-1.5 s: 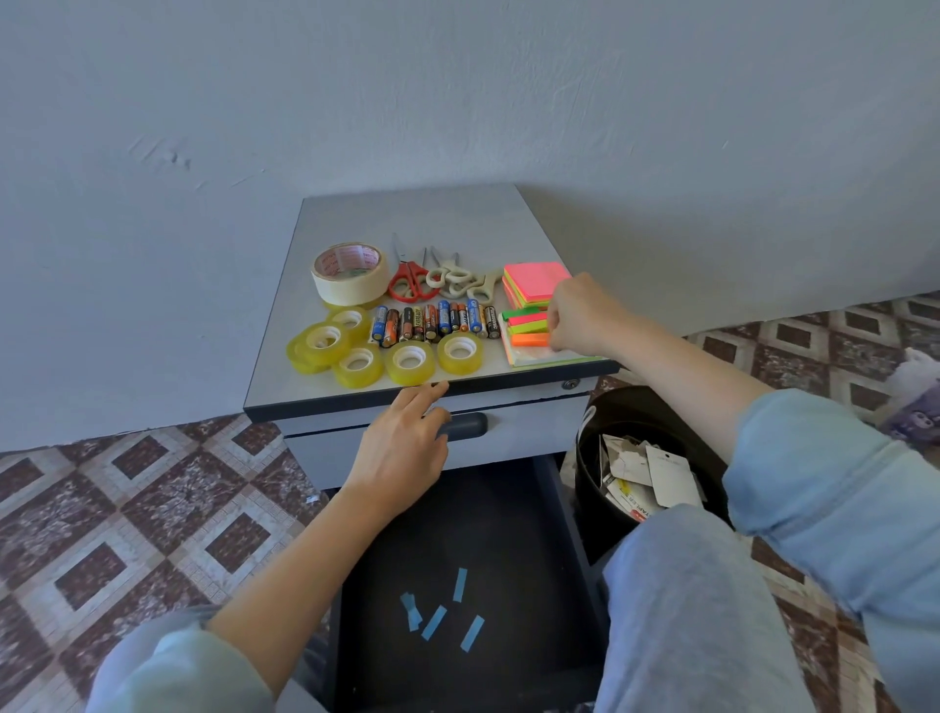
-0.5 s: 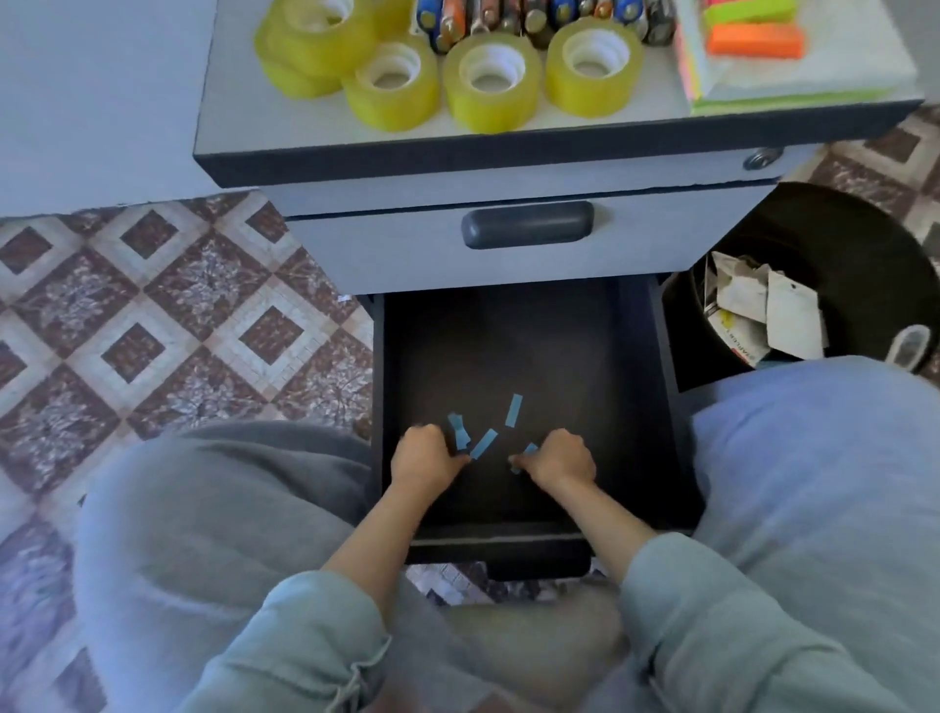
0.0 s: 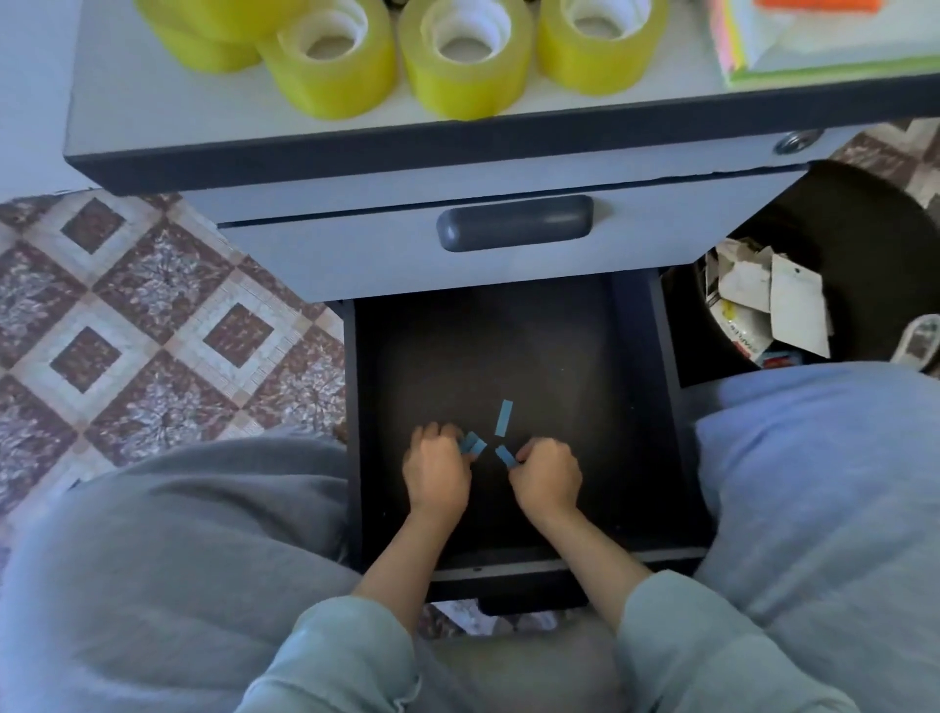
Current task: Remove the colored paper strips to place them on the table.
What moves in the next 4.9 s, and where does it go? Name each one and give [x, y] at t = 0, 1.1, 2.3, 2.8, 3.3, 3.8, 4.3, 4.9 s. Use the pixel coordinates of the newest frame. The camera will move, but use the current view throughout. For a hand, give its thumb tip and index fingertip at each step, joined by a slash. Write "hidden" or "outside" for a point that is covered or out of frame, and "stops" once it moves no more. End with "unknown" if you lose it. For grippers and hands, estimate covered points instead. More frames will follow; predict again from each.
blue paper strips: [488, 445] [486, 412] [485, 412] [512, 454] [543, 448] [539, 439] [542, 429] [533, 426]
left hand: [469, 443]/[454, 423] [454, 440]/[449, 428] [463, 426]/[466, 416] [490, 457]/[488, 452] [479, 403]/[464, 443] [551, 453]/[549, 404] [550, 440]/[550, 400] [546, 431]/[544, 388]
right hand: [521, 462]/[522, 455] [498, 421]/[503, 413] [502, 431]/[493, 417] [520, 454]/[510, 446] [566, 466]/[558, 442] [567, 462]/[572, 436] [592, 427]/[572, 425] [566, 441]/[550, 399]

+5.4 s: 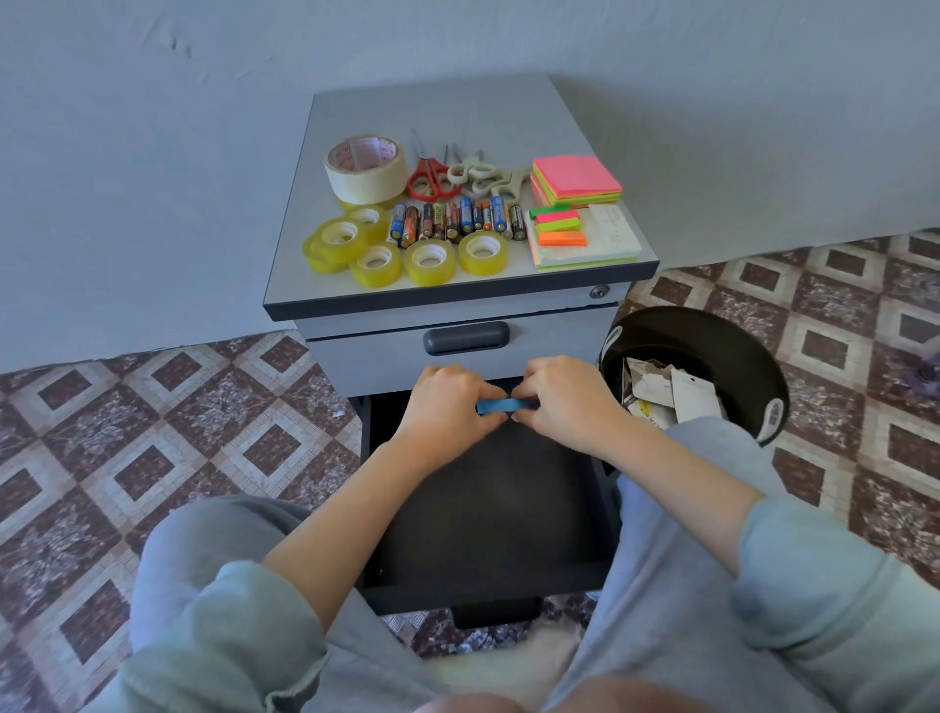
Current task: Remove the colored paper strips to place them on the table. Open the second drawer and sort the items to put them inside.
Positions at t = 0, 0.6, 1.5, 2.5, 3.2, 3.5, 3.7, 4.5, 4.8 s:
blue paper strips: [505, 406] [522, 381] [561, 246] stops
gray drawer with plain black interior: [488, 500] [488, 500] [488, 500] [488, 500] [483, 477] [478, 454] [479, 446] [481, 443] [476, 412]
left hand: [505, 400]/[510, 382] [506, 392]/[501, 378] [487, 361]/[482, 329] [464, 592]/[465, 543] [463, 596]/[476, 561] [459, 538]/[468, 507] [457, 504]/[461, 478] [432, 484]/[459, 514] [427, 415]/[448, 437]
right hand: [504, 397]/[505, 390] [522, 373]/[521, 359] [583, 255]/[593, 248] [495, 589]/[487, 531] [498, 603]/[475, 553] [491, 545]/[478, 503] [489, 506]/[482, 464] [518, 471]/[508, 506] [509, 406]/[499, 430]

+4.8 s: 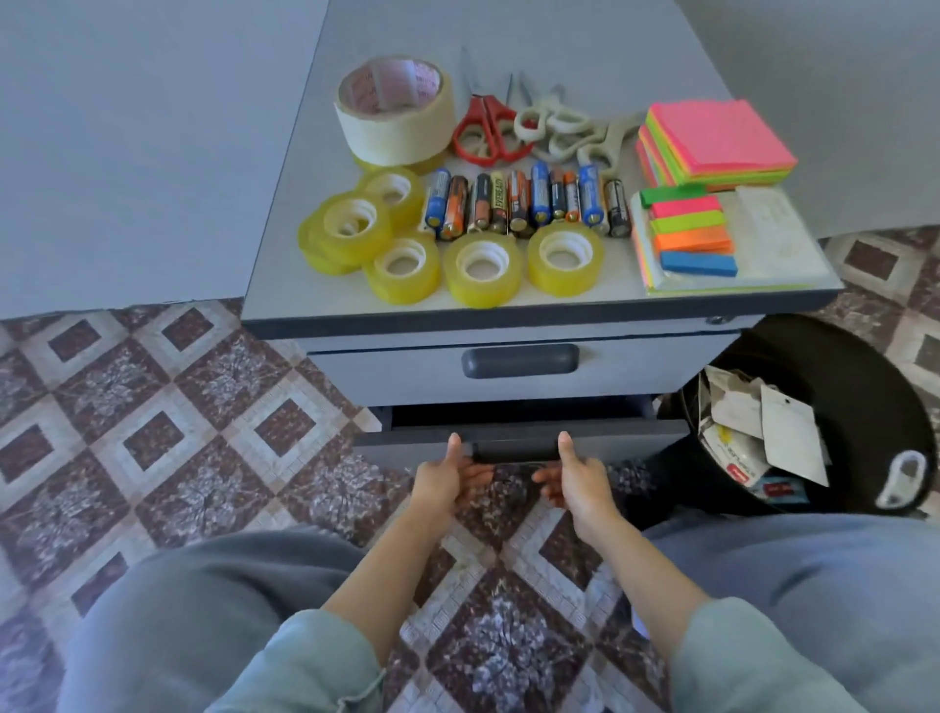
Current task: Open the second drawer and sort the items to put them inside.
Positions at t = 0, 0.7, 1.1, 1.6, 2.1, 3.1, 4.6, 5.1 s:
gray drawer with plain black interior: [517, 434] [518, 420] [516, 409] [508, 417] hidden hidden hidden hidden
gray drawer with cardboard dividers: [520, 366] [520, 366] [520, 366] [520, 366] [527, 429] [526, 522] [514, 505] [514, 505]
small yellowish tape roll: [351, 226] [351, 226] [351, 226] [351, 226] [351, 226] [351, 226] [351, 226] [304, 231]
left hand: [457, 436]/[481, 462] [473, 368]/[495, 385] [487, 358]/[496, 375] [469, 342]/[502, 379] [476, 439]/[506, 502] [471, 694]/outside [332, 215]/[310, 162] [344, 247]/[291, 168]
right hand: [561, 435]/[544, 461] [548, 421]/[538, 441] [546, 407]/[538, 427] [533, 361]/[533, 372] [580, 428]/[539, 506] [593, 691]/outside [499, 282]/[490, 308] [449, 311]/[449, 326]

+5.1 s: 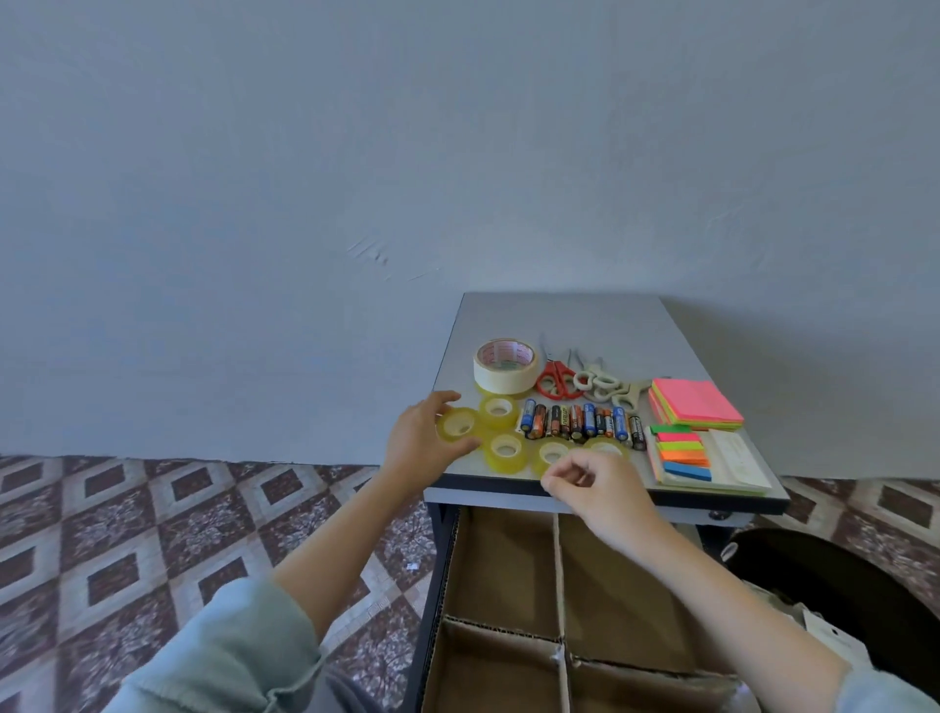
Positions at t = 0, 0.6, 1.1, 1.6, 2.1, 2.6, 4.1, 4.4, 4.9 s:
small yellowish tape roll: [458, 425] [368, 493] [359, 512] [512, 582] [645, 626] [661, 643] stops
small yellowish tape roll: [461, 435] [461, 435] [450, 429] [610, 557] [720, 606] [722, 611] [632, 566] stops
left hand: [480, 436]/[457, 393] [391, 505]/[369, 446] [385, 528]/[363, 468] [533, 602]/[521, 534] [659, 648]/[646, 592] [669, 631]/[651, 594] [595, 604]/[578, 542] [547, 539]/[544, 518] [509, 473]/[506, 441]
right hand: [540, 475]/[540, 483] [456, 441]/[449, 391] [443, 438]/[438, 389] [595, 582]/[593, 518] [713, 627]/[699, 567] [708, 627]/[698, 568] [627, 577]/[639, 555] [616, 555]/[616, 542] [589, 472]/[595, 444]

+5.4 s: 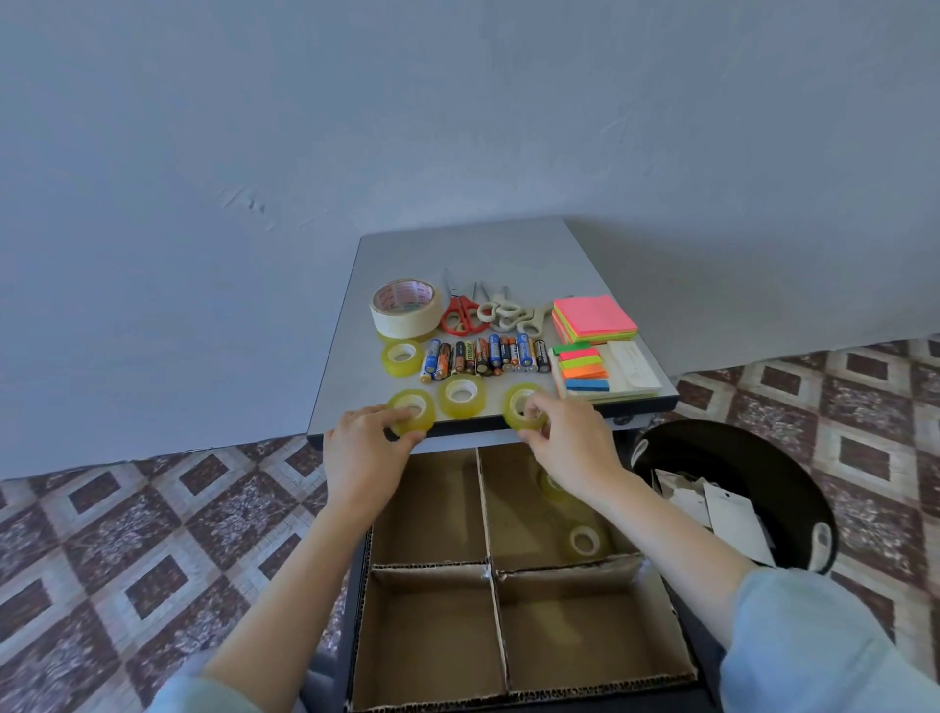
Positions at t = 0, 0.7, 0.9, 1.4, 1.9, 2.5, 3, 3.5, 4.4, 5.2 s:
small yellowish tape roll: [410, 413] [574, 529] [584, 530] [592, 537] stops
small yellowish tape roll: [526, 407] [638, 492] [637, 495] [634, 495] [563, 488] [554, 473] stops
wide cream masking tape roll: [405, 307] [405, 307] [405, 307] [405, 307] [405, 307] [405, 307] [405, 307] [405, 307] [409, 306] [315, 297]
left hand: [420, 425]/[408, 405] [571, 539]/[570, 521] [580, 542]/[580, 529] [579, 536]/[583, 516] [511, 522]/[483, 473] [507, 523]/[483, 464] [508, 521]/[484, 465] [511, 522]/[484, 466] [414, 329]/[407, 303] [297, 309]/[302, 297]
right hand: [514, 421]/[519, 405] [634, 513]/[636, 501] [632, 516]/[634, 504] [631, 512]/[631, 499] [565, 497]/[561, 486] [570, 487]/[554, 456] [561, 524]/[565, 498] [558, 514]/[557, 500] [466, 379]/[467, 382] [424, 320]/[409, 323]

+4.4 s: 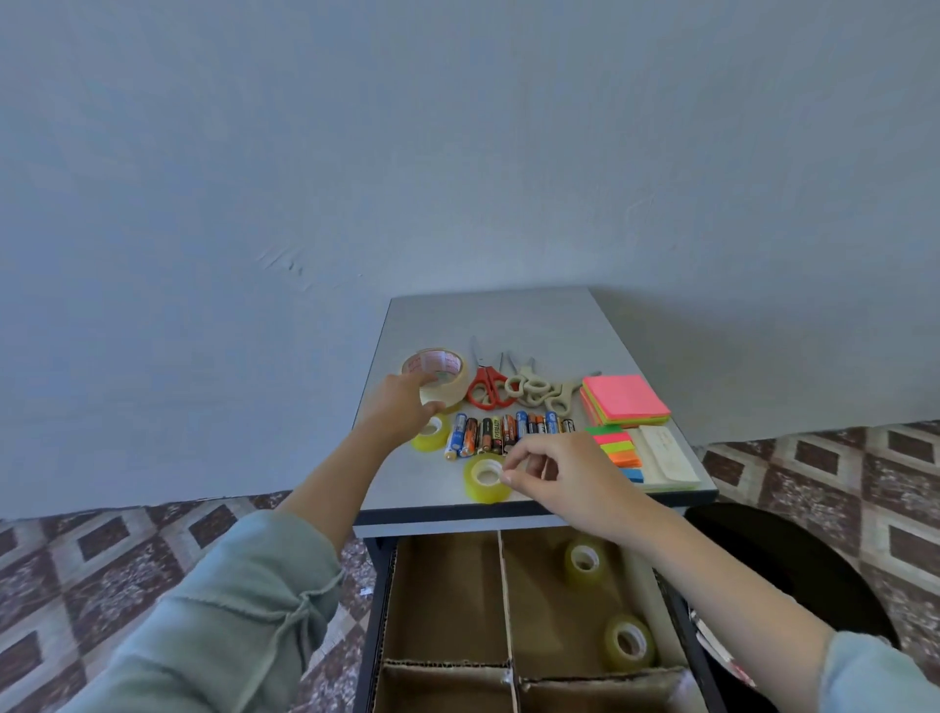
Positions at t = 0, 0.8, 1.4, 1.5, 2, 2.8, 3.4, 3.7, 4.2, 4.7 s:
wide cream masking tape roll: [436, 376] [348, 370] [332, 408] [349, 419] [508, 621] [568, 616] [553, 635] stops
large thin yellow tape ring: hidden [426, 390] [419, 363] [426, 352] [606, 539] [691, 613] [647, 605] [577, 617] [555, 628] [556, 630]
left hand: [442, 402]/[435, 374] [330, 384]/[336, 370] [314, 427]/[319, 410] [332, 440]/[337, 422] [481, 641]/[497, 613] [551, 609]/[554, 610] [541, 617]/[522, 566] [519, 629]/[502, 563] stops
right hand: [497, 467]/[496, 469] [452, 393]/[436, 395] [436, 378]/[430, 379] [438, 374]/[435, 372] [636, 572]/[631, 567] [719, 657]/[718, 649] [670, 647]/[666, 642] [606, 634]/[593, 625] [587, 639]/[573, 630] [593, 626]/[571, 609]

